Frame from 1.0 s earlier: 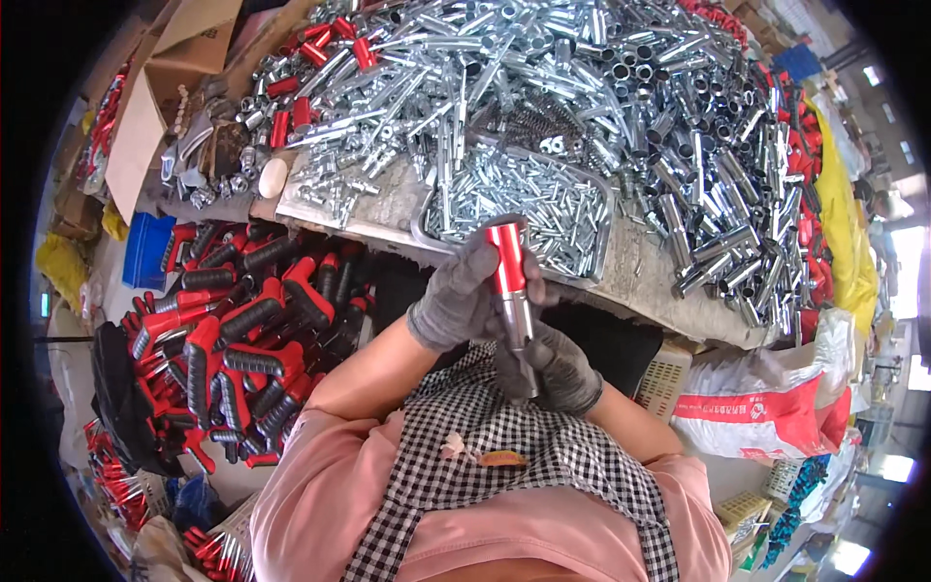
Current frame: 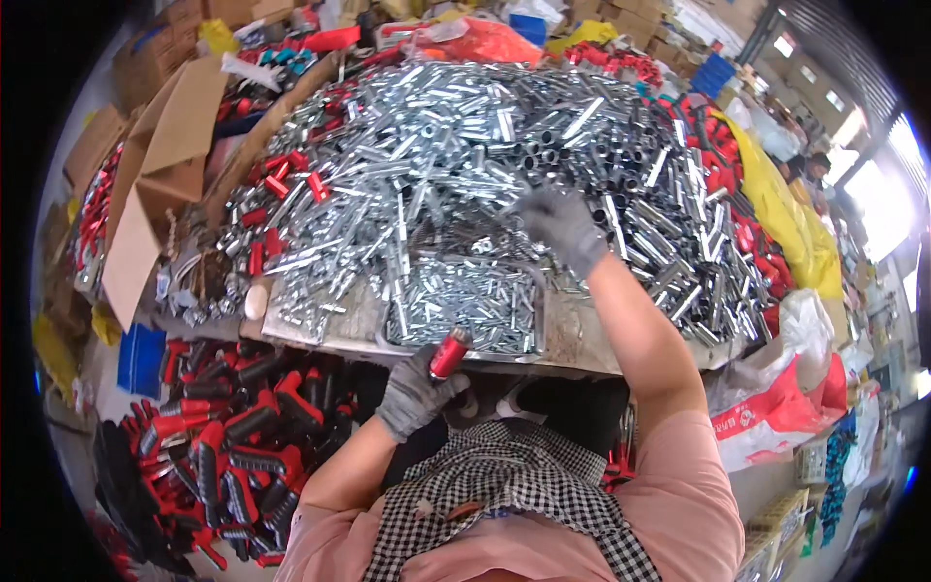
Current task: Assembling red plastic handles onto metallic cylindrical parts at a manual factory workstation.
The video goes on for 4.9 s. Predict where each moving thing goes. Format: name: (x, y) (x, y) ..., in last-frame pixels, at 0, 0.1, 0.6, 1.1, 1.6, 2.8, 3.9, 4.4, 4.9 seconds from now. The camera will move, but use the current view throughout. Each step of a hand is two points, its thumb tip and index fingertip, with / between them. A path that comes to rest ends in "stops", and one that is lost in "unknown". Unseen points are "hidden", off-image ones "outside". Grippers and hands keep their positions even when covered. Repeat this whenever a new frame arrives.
red and chrome metal cylinder: (448, 356) (452, 358) (506, 365) (464, 344) (455, 338) (475, 382) (493, 409) (495, 457) (485, 392)
red and black plastic pistol-grip handle: hidden hidden hidden hidden hidden (548, 261) (587, 402) (575, 425) (563, 425)
left hand: (472, 382)/(455, 359) (471, 384)/(455, 354) (520, 394)/(507, 365) (484, 359)/(470, 342) (484, 361)/(464, 326) (491, 410)/(478, 376) (484, 422)/(476, 393) (491, 491)/(488, 471) (467, 383)/(469, 368)
right hand: (524, 219)/(523, 214) (523, 269)/(515, 261) (561, 357)/(551, 336) (684, 135)/(705, 125) (671, 145)/(684, 133) (548, 283)/(571, 258) (579, 417)/(563, 390) (574, 450)/(548, 450) (563, 425)/(528, 404)

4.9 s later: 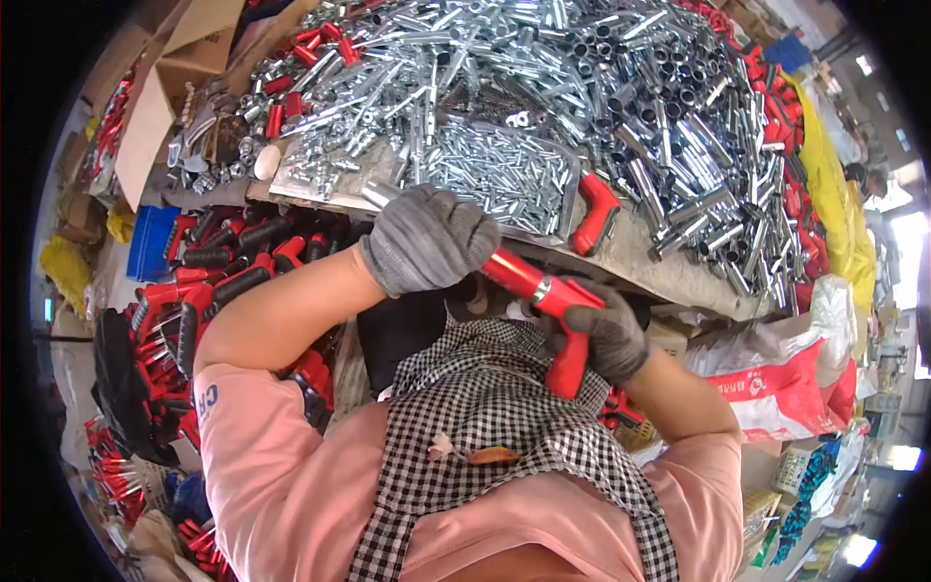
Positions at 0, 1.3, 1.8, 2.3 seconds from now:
red and chrome metal cylinder: (492, 262) (480, 224) (499, 253) (493, 289)
red and black plastic pistol-grip handle: (573, 317) (600, 271) (583, 302) (577, 305)
left hand: (472, 249)/(478, 231) (475, 227)/(469, 209) (480, 267)/(483, 233) (474, 304)/(474, 285)
right hand: (573, 313)/(538, 287) (564, 291)/(547, 259) (554, 313)/(549, 272) (558, 319)/(546, 287)

